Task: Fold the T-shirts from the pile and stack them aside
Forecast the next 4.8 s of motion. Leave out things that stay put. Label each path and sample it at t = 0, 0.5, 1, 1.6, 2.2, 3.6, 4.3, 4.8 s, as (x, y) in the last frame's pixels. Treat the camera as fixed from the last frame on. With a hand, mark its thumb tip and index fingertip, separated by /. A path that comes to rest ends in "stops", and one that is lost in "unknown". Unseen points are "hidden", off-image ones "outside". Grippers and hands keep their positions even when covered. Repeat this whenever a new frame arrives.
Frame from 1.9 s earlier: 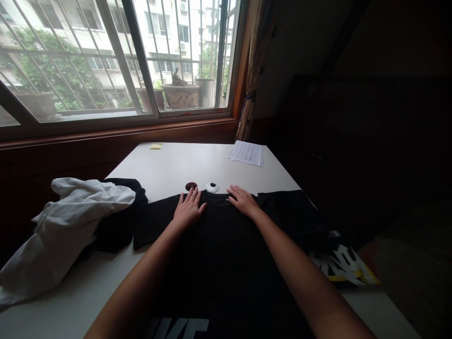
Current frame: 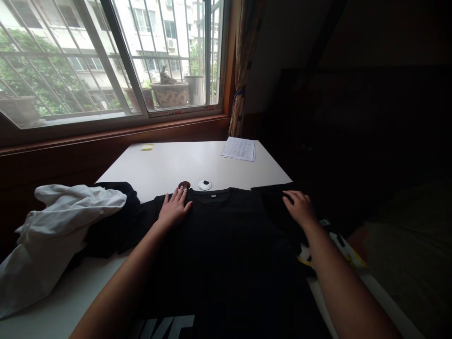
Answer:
right hand: (285, 197)/(282, 193) (288, 204)/(295, 209) (295, 202)/(298, 196) (294, 207)/(295, 197) (293, 205)/(294, 187) (266, 226)/(263, 217) (281, 236)/(275, 226) (282, 235)/(277, 232)

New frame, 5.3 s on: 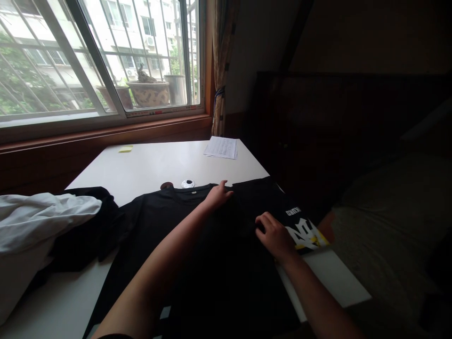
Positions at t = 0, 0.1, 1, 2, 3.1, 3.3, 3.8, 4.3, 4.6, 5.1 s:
black Nike T-shirt: (201, 273) (202, 272) (200, 269) (198, 272) (199, 270) (200, 272) (199, 274) (200, 269) (204, 257) (204, 251)
left hand: (232, 193)/(228, 182) (237, 191)/(229, 180) (232, 189)/(234, 181) (233, 213)/(236, 196) (211, 198)/(216, 187) (183, 212)/(190, 199) (158, 249)/(163, 228) (161, 243)/(165, 223) (168, 230)/(172, 213) (163, 219)/(165, 205)
right hand: (260, 227)/(256, 226) (261, 228)/(257, 227) (259, 234)/(254, 235) (253, 225)/(258, 230) (252, 224)/(254, 226) (247, 219)/(251, 223) (233, 200)/(238, 193) (236, 195)/(237, 188) (238, 187)/(240, 182) (238, 185)/(239, 180)

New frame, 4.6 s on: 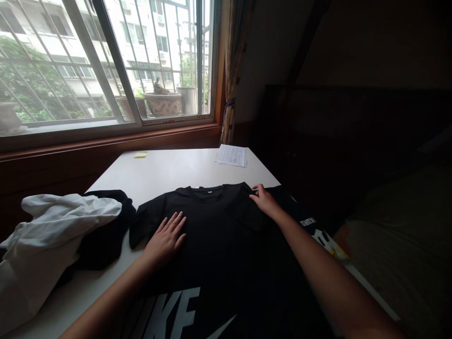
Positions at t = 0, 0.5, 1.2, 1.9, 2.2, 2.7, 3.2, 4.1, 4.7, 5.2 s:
black Nike T-shirt: (219, 265) (219, 258) (215, 259) (212, 259) stops
left hand: (184, 235)/(187, 218) (179, 224)/(181, 210) (163, 220)/(163, 207) (140, 215)/(142, 203) (139, 211)/(142, 199) (166, 219)/(180, 207) (155, 229)/(158, 225) (152, 231)/(154, 228) (155, 229)/(155, 225) (155, 231)/(153, 232)
right hand: (251, 195)/(253, 190) (251, 192)/(251, 188) (234, 205)/(236, 194) (194, 221)/(192, 207) (193, 224)/(190, 213) (194, 224)/(189, 214) (192, 217)/(191, 207) (195, 196)/(195, 190) (168, 192)/(168, 185) (166, 190)/(164, 186)

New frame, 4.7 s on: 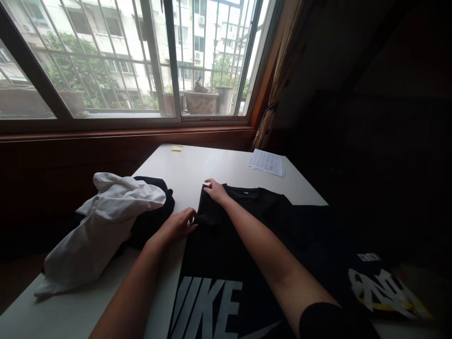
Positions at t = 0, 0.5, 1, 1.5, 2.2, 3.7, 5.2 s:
left hand: (194, 225)/(195, 221) (195, 227)/(193, 227) (200, 226)/(206, 227) (202, 228)/(204, 231) (200, 225)/(206, 223) (191, 229)/(200, 220) (197, 225)/(203, 225)
right hand: (205, 189)/(205, 183) (202, 187)/(200, 182) (202, 190)/(199, 186) (201, 208)/(197, 195) (203, 195)/(203, 187) (211, 194)/(208, 185) (208, 203)/(203, 195)

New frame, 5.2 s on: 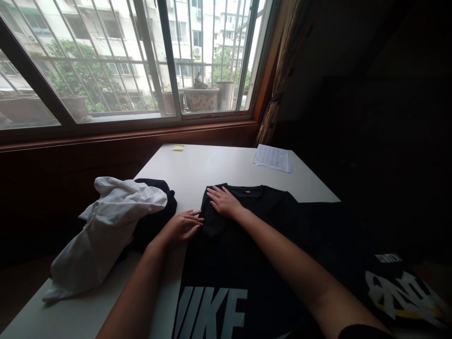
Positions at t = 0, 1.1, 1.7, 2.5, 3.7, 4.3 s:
black Nike T-shirt: (254, 274) (255, 277) (256, 281) (252, 278) (253, 258) (258, 260)
left hand: (199, 227)/(206, 227) (193, 211)/(196, 219) (201, 223)/(206, 221) (225, 249)/(233, 226) unknown
right hand: (211, 203)/(206, 195) (204, 236)/(201, 216) (220, 247)/(215, 225) (279, 241)/(278, 222) (254, 207)/(250, 193) (315, 222)/(314, 222)

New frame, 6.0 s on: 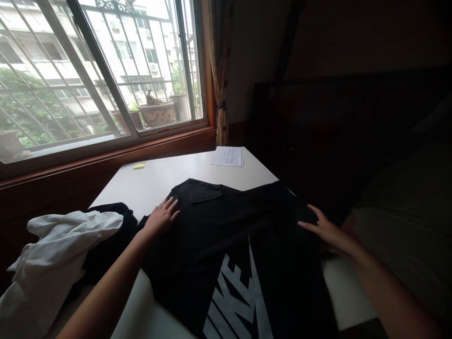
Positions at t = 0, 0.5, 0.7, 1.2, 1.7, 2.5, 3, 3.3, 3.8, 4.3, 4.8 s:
black Nike T-shirt: (227, 256) (228, 259) (231, 264) (233, 269) (229, 265) (225, 252) stops
left hand: (179, 213)/(178, 201) (169, 227)/(166, 214) (167, 249)/(160, 231) (176, 216)/(177, 206) (177, 207)/(171, 198) (179, 203)/(175, 194) (181, 204)/(175, 195) (178, 202)/(170, 195) (176, 202)/(168, 195) unknown
right hand: (299, 220)/(307, 205) (296, 217)/(291, 217) (290, 209)/(286, 207) (285, 208)/(284, 201) (280, 205)/(276, 197) (255, 191)/(253, 185) (188, 207)/(191, 196) (201, 198)/(205, 188) (192, 201)/(190, 191) (193, 203)/(193, 193) (221, 194)/(224, 185)

